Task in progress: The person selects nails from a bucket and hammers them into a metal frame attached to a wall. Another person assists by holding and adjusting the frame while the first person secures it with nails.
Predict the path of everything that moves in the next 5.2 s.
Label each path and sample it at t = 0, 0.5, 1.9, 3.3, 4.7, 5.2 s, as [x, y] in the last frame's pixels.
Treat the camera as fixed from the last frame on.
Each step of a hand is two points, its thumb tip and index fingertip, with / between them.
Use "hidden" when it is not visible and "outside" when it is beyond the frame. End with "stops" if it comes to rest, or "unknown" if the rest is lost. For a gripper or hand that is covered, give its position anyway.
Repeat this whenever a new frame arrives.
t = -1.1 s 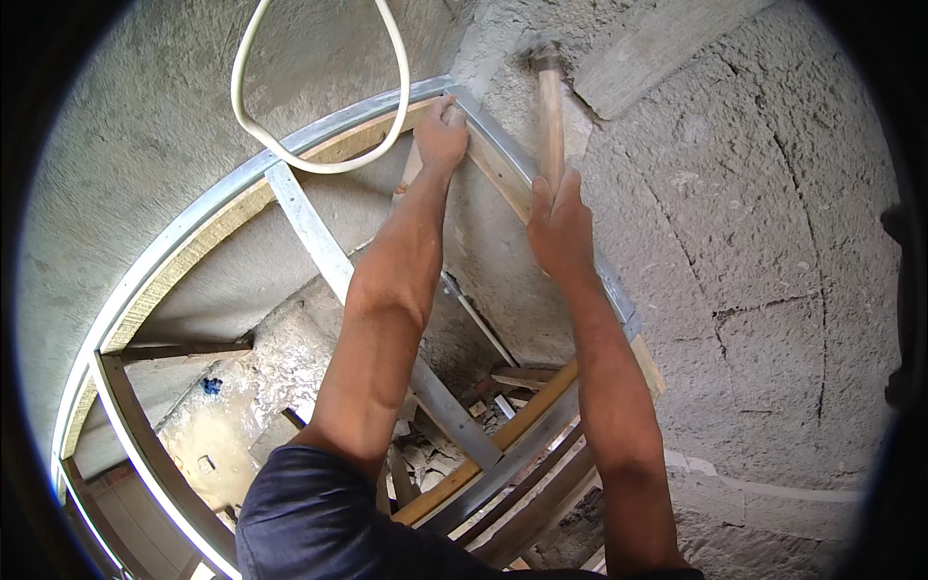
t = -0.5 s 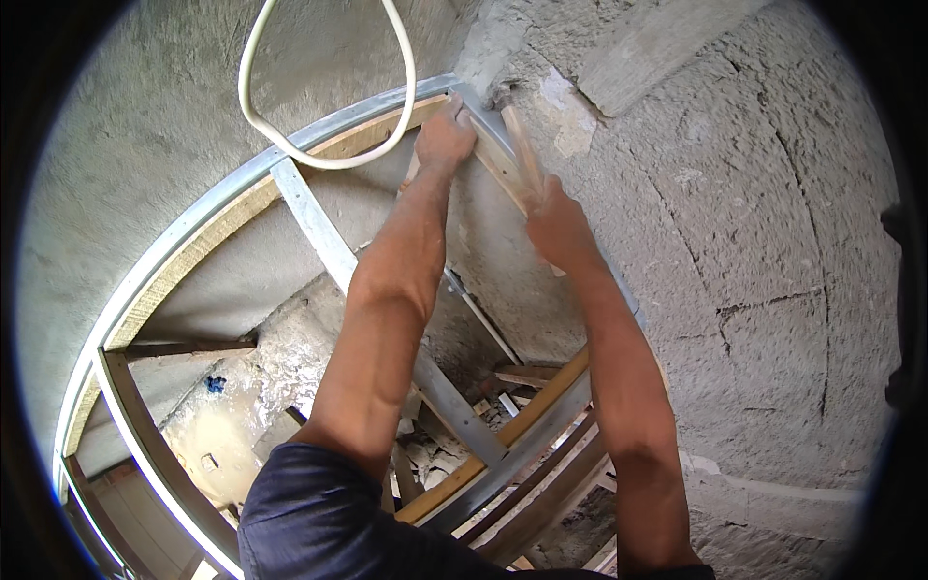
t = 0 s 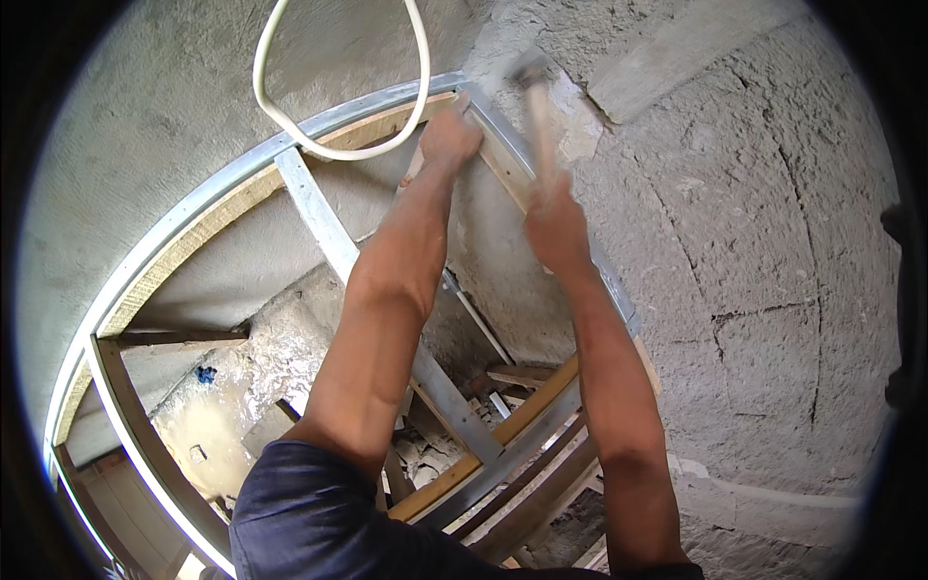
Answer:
wooden-handled claw hammer: [542, 135] [548, 129] [542, 145] [529, 152] [522, 159] [521, 159]
left hand: [470, 118]/[463, 96] [470, 129]/[463, 96] [431, 89]/[436, 90] [404, 71]/[411, 73] [436, 77]/[426, 80] [430, 69]/[424, 69]
right hand: [536, 184]/[553, 187] [537, 183]/[554, 185] [541, 184]/[556, 188] [535, 192]/[548, 197] [521, 202]/[537, 205] [519, 204]/[536, 208]

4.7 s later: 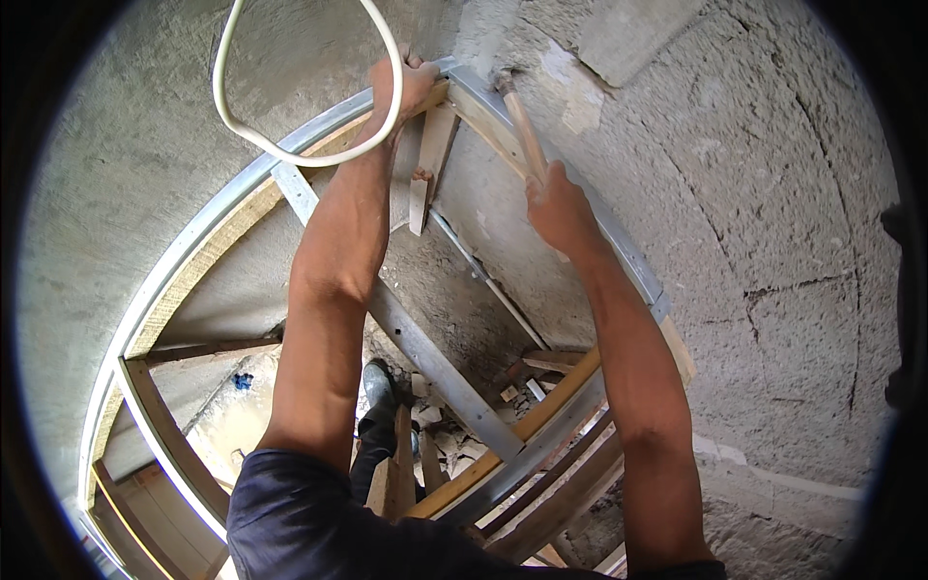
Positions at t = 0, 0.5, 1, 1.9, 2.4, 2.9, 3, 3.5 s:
wooden-handled claw hammer: [526, 138] [525, 138] [506, 123] [473, 101] [460, 96] [470, 88] [468, 95] [468, 85]
left hand: [426, 66]/[416, 71] [418, 59]/[413, 60] [421, 65]/[409, 68] [418, 75]/[407, 77] [397, 64]/[397, 60] [383, 58]/[391, 50] stops
right hand: [530, 184]/[549, 185] [529, 186]/[548, 187] [503, 171]/[524, 165] [477, 147]/[499, 139] [466, 146]/[488, 141] stops

